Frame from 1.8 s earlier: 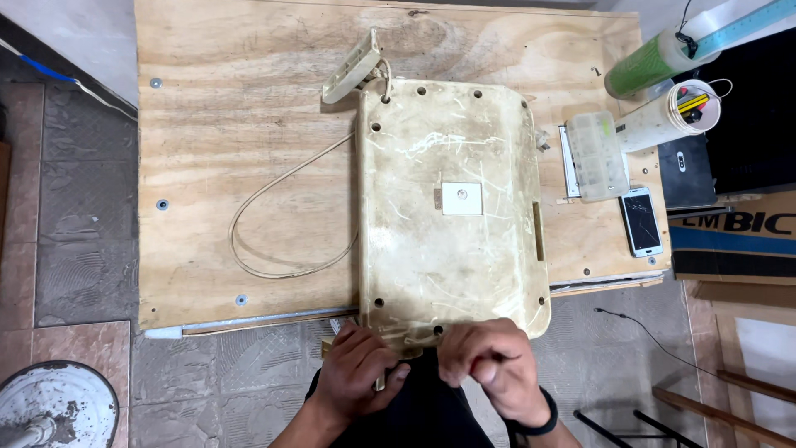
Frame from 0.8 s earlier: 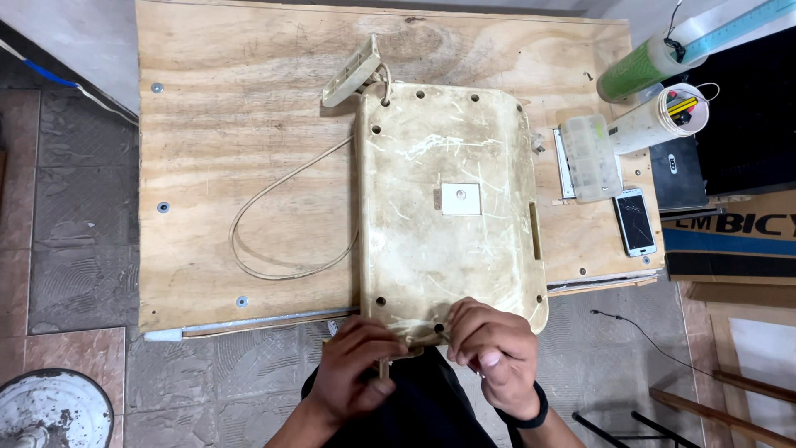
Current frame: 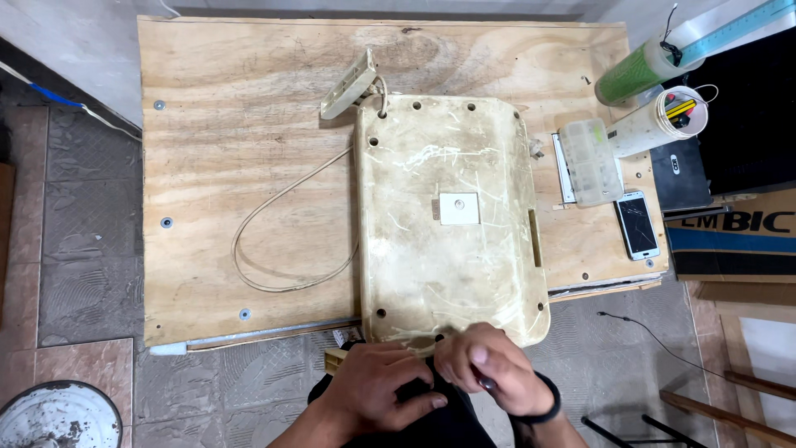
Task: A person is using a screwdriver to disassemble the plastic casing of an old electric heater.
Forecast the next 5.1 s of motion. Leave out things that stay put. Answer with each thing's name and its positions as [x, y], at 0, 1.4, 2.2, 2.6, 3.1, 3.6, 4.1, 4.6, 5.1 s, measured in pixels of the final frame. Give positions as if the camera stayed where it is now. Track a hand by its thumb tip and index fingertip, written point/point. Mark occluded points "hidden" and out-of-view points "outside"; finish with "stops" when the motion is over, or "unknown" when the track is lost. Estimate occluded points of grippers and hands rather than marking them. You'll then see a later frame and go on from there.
red-handled screwdriver: [486, 381] [486, 374] [484, 365] [481, 367] [478, 369] [482, 368] [485, 367] [489, 366] hidden
left hand: [449, 397]/[426, 387] [444, 390]/[422, 383] [490, 384]/[484, 373] [499, 418]/[492, 374] [505, 371]/[482, 361] [463, 370]/[495, 385] [505, 422]/[490, 373] [518, 402]/[490, 363] [489, 384]/[508, 404]
right hand: [472, 342]/[468, 379] [478, 336]/[479, 386] [460, 427]/[442, 337] [479, 365]/[457, 362] [446, 395]/[459, 344] [473, 361]/[451, 361] [464, 373]/[456, 354] [465, 387]/[466, 342] [483, 367]/[458, 373]

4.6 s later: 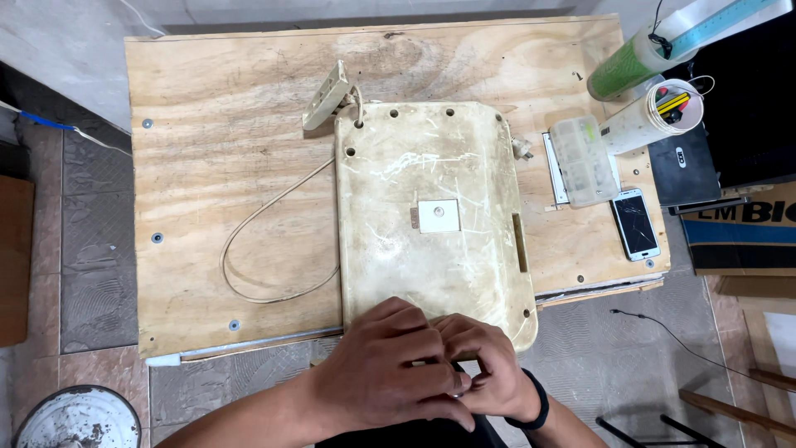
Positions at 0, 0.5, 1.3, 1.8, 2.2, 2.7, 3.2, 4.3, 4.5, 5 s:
left hand: [478, 423]/[453, 382] [449, 404]/[469, 425] [443, 412]/[466, 418] [486, 434]/[456, 400] [451, 412]/[474, 423] [488, 428]/[467, 398] [454, 399]/[470, 402] [488, 422]/[443, 389] [447, 403]/[470, 404] [485, 425]/[443, 391]
right hand: [433, 405]/[437, 358] [451, 384]/[430, 389] [453, 387]/[424, 382] [443, 402]/[449, 376] [453, 380]/[433, 382] [438, 399]/[451, 373] [453, 359]/[427, 366] [434, 393]/[440, 360] [445, 373]/[427, 371] [427, 408]/[437, 365]

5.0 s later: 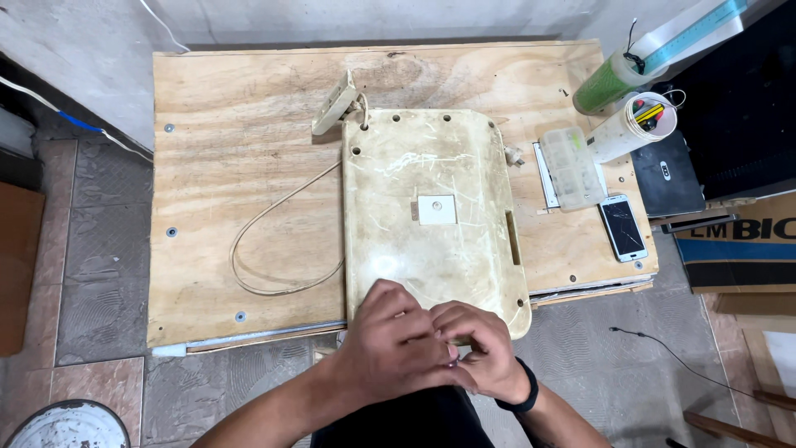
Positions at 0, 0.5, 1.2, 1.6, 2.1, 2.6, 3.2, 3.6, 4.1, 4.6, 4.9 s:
red-handled screwdriver: [451, 362] hidden hidden [448, 354] [442, 351] [432, 355] hidden hidden hidden [429, 340] [420, 343]
left hand: [480, 383]/[442, 352] [446, 364]/[454, 356] [436, 350]/[458, 368] [468, 354]/[432, 349] [429, 356]/[460, 314] [435, 362]/[428, 351] [435, 338]/[414, 324] [430, 359]/[473, 315] [426, 345]/[426, 348] [450, 355]/[430, 317] [416, 346]/[436, 352]
right hand: [427, 376]/[436, 337] [452, 349]/[418, 340] [449, 337]/[413, 338] [445, 383]/[462, 348] [445, 367]/[449, 354] [466, 351]/[432, 371] [424, 352]/[408, 342] [442, 363]/[414, 359] [451, 365]/[404, 358] [428, 356]/[436, 337] [445, 347]/[434, 360]

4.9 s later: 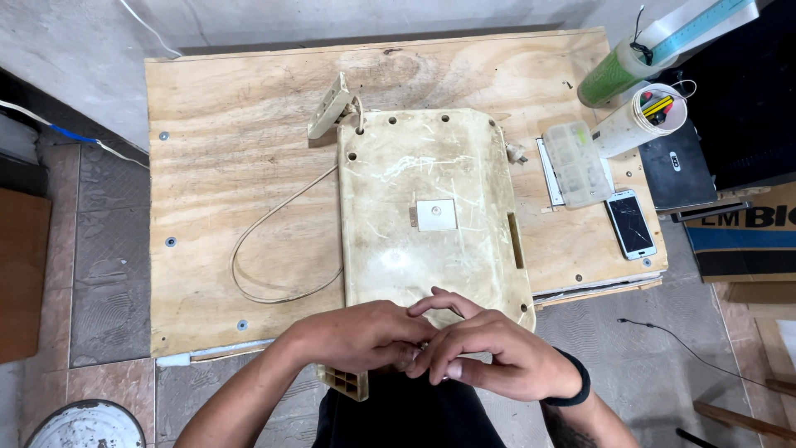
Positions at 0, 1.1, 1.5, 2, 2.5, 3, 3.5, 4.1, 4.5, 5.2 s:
red-handled screwdriver: [419, 356] [435, 357] [441, 357] [439, 351] [438, 350] [437, 351] [442, 350] [444, 348] [443, 350] [444, 355]
left hand: [415, 357]/[436, 363] [417, 351]/[408, 364] [440, 369]/[443, 361] [433, 359]/[451, 352] [446, 361]/[442, 332] [447, 373]/[438, 352] [435, 370]/[449, 356] [437, 385]/[412, 342] [404, 398]/[389, 372] [398, 380]/[390, 368]
right hand: [443, 363]/[432, 376] [443, 369]/[407, 374] [449, 358]/[447, 337] [454, 345]/[446, 332] [444, 349]/[443, 341] [450, 356]/[445, 337] [445, 353]/[445, 333] [460, 353]/[446, 353] [475, 382]/[442, 360] [443, 374]/[440, 355]

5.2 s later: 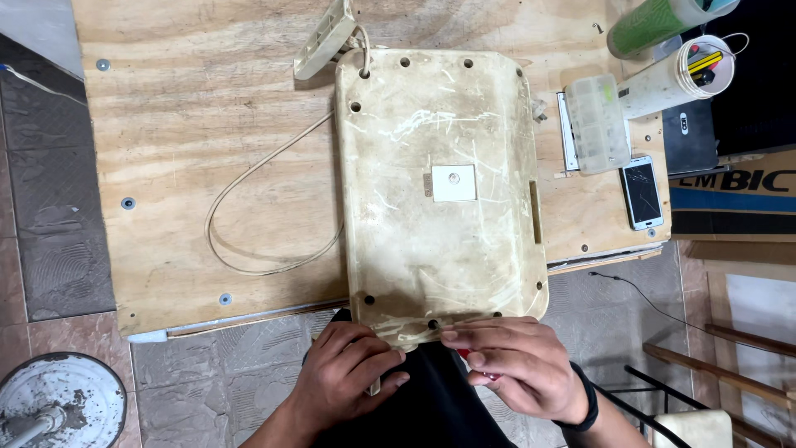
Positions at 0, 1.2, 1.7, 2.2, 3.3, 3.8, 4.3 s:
red-handled screwdriver: [473, 361] [554, 368] [479, 353] [498, 380] [479, 377] [469, 371] [480, 369]
left hand: [408, 370]/[399, 357] [406, 368]/[398, 360] [393, 360]/[394, 362] [391, 358]/[397, 358] [394, 356]/[396, 358] [403, 378]/[399, 360] [457, 354]/[482, 353]
right hand: [470, 380]/[470, 362] [607, 402]/[621, 371] [499, 372]/[486, 364] [515, 396]/[487, 398] [466, 336]/[476, 392] [482, 393]/[457, 363] [501, 373]/[452, 360]

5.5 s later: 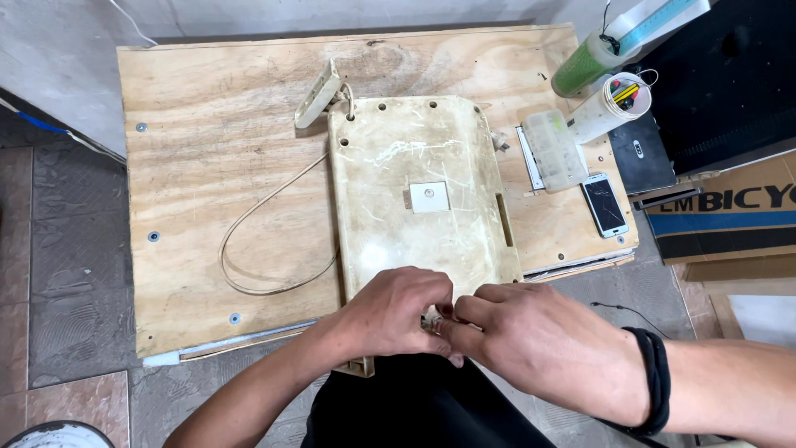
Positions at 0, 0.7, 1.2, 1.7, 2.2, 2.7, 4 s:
red-handled screwdriver: [440, 325] [434, 321] hidden hidden hidden hidden [545, 293]
left hand: [462, 364]/[436, 318] [456, 364]/[430, 315] [450, 358]/[428, 325] [428, 343]/[410, 340] [446, 356]/[411, 330] [442, 360]/[420, 334] [385, 353]/[375, 359]
right hand: [459, 353]/[454, 334] [458, 343]/[449, 332] [432, 357]/[431, 328] [457, 354]/[420, 359] [443, 352]/[439, 345] [446, 359]/[419, 347] [517, 294]/[528, 265]

